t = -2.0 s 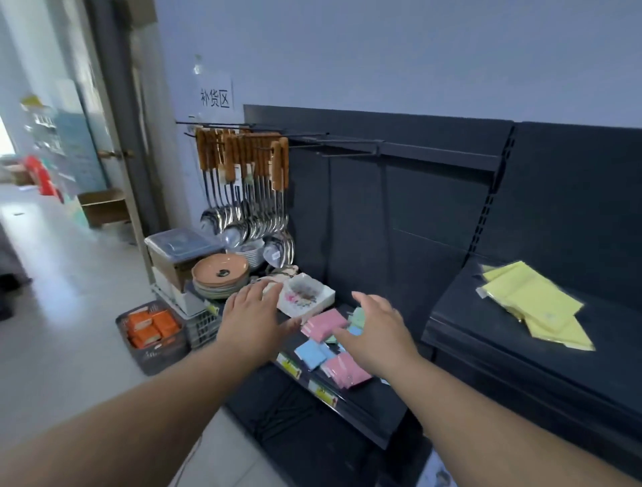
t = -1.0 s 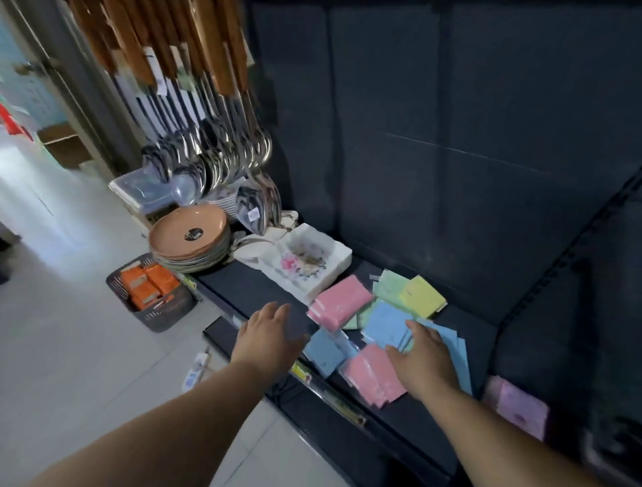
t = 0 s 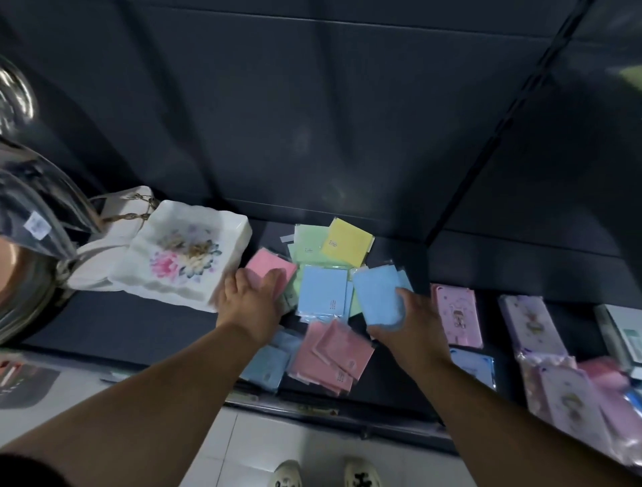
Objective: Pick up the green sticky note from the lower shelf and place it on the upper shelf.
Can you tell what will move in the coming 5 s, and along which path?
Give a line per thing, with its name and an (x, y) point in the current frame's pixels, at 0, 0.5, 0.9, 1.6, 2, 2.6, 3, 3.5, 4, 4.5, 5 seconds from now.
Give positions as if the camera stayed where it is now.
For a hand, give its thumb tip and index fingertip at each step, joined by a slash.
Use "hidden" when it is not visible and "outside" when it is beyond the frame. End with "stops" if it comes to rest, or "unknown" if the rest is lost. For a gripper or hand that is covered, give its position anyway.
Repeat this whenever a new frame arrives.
large pink sticky note pack: (269, 271) (281, 276) (289, 284) (277, 293) (282, 224) (482, 80) outside outside outside outside outside
large blue sticky note pack: (379, 294) (386, 291) (376, 308) (350, 322) (390, 239) hidden hidden hidden hidden hidden hidden
left hand: (278, 296)/(276, 266) (297, 297)/(254, 251) (305, 293)/(275, 292) (279, 295)/(252, 294) (279, 228)/(261, 241) (569, 84)/(530, 72) unknown
right hand: (370, 328)/(398, 289) (399, 301)/(403, 292) (390, 314)/(389, 307) (340, 342)/(365, 329) (368, 259)/(394, 259) outside unknown

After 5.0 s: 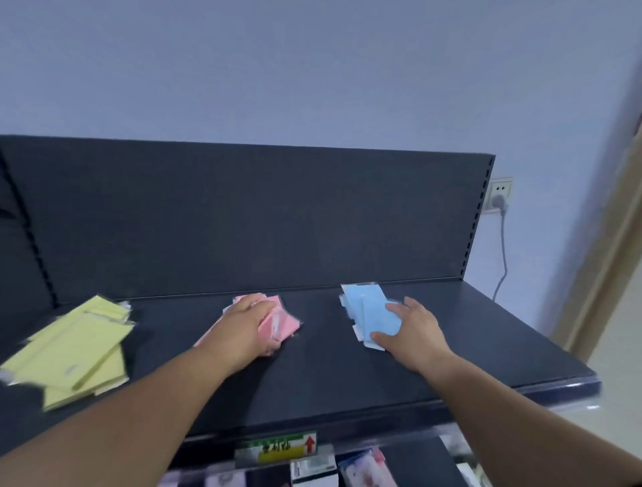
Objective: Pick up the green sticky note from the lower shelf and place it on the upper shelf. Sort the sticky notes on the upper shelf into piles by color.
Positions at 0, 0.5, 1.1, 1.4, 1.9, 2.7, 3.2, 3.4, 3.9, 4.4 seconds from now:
large pink sticky note pack: (251, 323) (230, 333) stops
left hand: (282, 343)/(279, 301) (228, 374)/(190, 322) outside unknown
right hand: (372, 332)/(387, 302) (266, 382)/(270, 324) outside outside outside outside outside/(33, 472) outside/(35, 473) outside/(3, 484) outside

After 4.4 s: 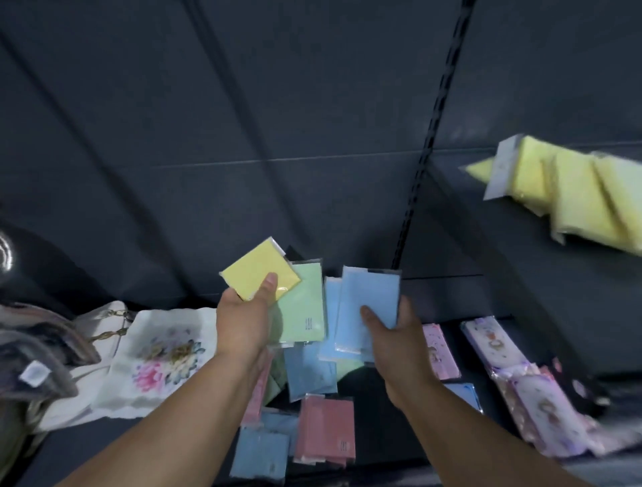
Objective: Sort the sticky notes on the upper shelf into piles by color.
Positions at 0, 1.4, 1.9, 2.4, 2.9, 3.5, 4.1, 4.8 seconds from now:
small yellow sticky note pack: (260, 272) outside (603, 199) (580, 179) stops
green sticky note pack: (299, 302) outside outside outside outside outside outside outside
pair of blue sticky note packs: (363, 313) outside outside outside outside outside outside outside
left hand: (273, 272)/(267, 280) outside outside/(610, 142) outside outside outside outside outside
right hand: (364, 307)/(375, 293) outside outside outside outside outside outside outside

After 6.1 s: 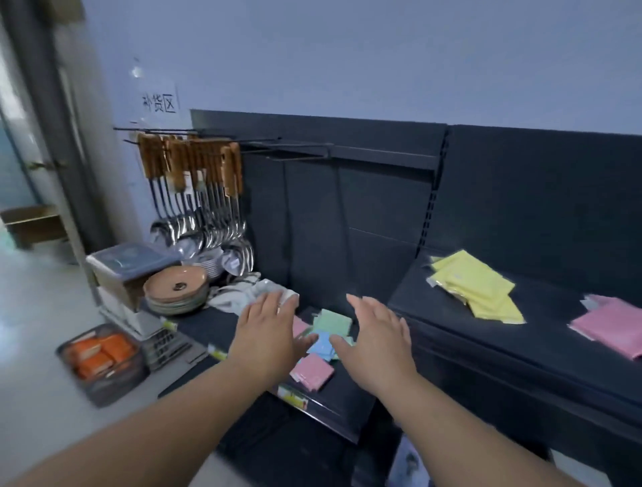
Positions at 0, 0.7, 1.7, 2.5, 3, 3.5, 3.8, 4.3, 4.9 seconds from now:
large pink sticky note pack: (300, 326) (300, 326) (300, 326) (296, 328) (296, 324) (310, 258) (335, 230) (480, 251) outside
small pink sticky note pack: (313, 372) (313, 372) (309, 381) (316, 355) (319, 350) (342, 273) (371, 246) (539, 275) outside
large blue sticky note pack: (321, 344) (321, 344) (321, 344) (321, 344) (320, 334) (347, 253) (376, 223) (576, 279) outside
left hand: (320, 324)/(296, 282) (257, 330)/(240, 300) (292, 345)/(290, 325) (296, 338)/(289, 328) (286, 323)/(292, 315) (305, 262)/(302, 249) (329, 235)/(324, 213) (475, 262)/(480, 228) outside
right hand: (331, 328)/(347, 287) (283, 333)/(301, 305) (302, 381)/(320, 353) (311, 352)/(331, 334) (315, 341)/(328, 341) (342, 270)/(350, 265) (368, 244)/(374, 246) (535, 275)/(557, 286) outside

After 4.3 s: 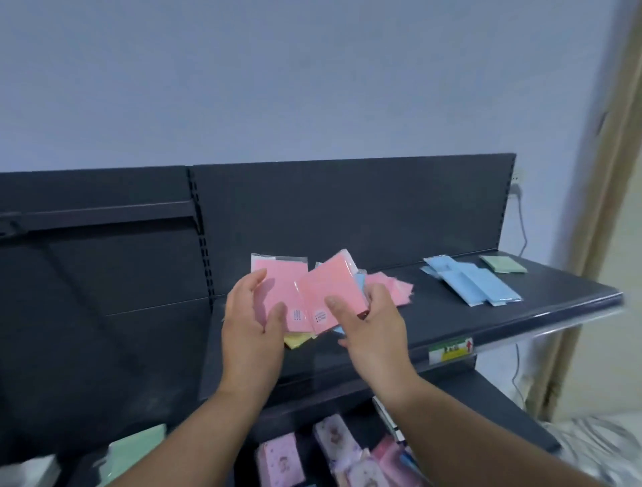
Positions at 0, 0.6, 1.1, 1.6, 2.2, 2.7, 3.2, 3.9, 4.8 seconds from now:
large pink sticky note pack: (279, 292) (402, 289) (388, 302) (396, 297) (384, 296) stops
small pink sticky note pack: (331, 292) (438, 293) (402, 302) (411, 300) (407, 300) (407, 300) (407, 300) hidden hidden
large blue sticky note pack: (356, 286) (448, 324) (466, 285) (497, 286) (488, 284) stops
left hand: (279, 304)/(269, 270) (423, 295)/(402, 274) (394, 296)/(387, 283) (397, 286)/(405, 272) (466, 282)/(444, 254) (415, 302)/(382, 269) (251, 465)/(159, 421) outside outside
right hand: (329, 294)/(346, 296) (443, 295)/(450, 298) (473, 279)/(479, 261) (507, 279)/(511, 263) (493, 291)/(491, 269) (430, 306)/(414, 274) (281, 452)/(263, 356) outside outside/(148, 473)

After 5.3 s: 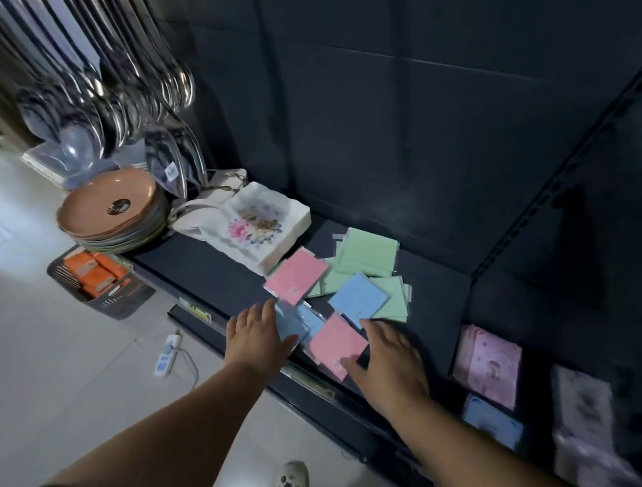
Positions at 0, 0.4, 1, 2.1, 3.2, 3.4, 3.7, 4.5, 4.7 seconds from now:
small blue sticky note pack: (289, 323) (287, 333) (305, 299) (297, 129) hidden hidden hidden hidden hidden
large pink sticky note pack: (296, 275) (296, 275) (303, 267) (345, 111) hidden hidden hidden hidden hidden
small pink sticky note pack: (337, 344) (331, 351) (359, 309) (433, 153) hidden hidden hidden hidden hidden
blue sticky note pack: (358, 298) (358, 298) (345, 290) (417, 110) hidden hidden hidden hidden hidden
left hand: (297, 326)/(274, 289) (285, 336)/(270, 318) (302, 293)/(287, 274) (285, 125)/(268, 106) unknown
right hand: (341, 351)/(360, 312) (332, 360)/(347, 336) (358, 310)/(378, 298) (446, 157)/(443, 155) unknown

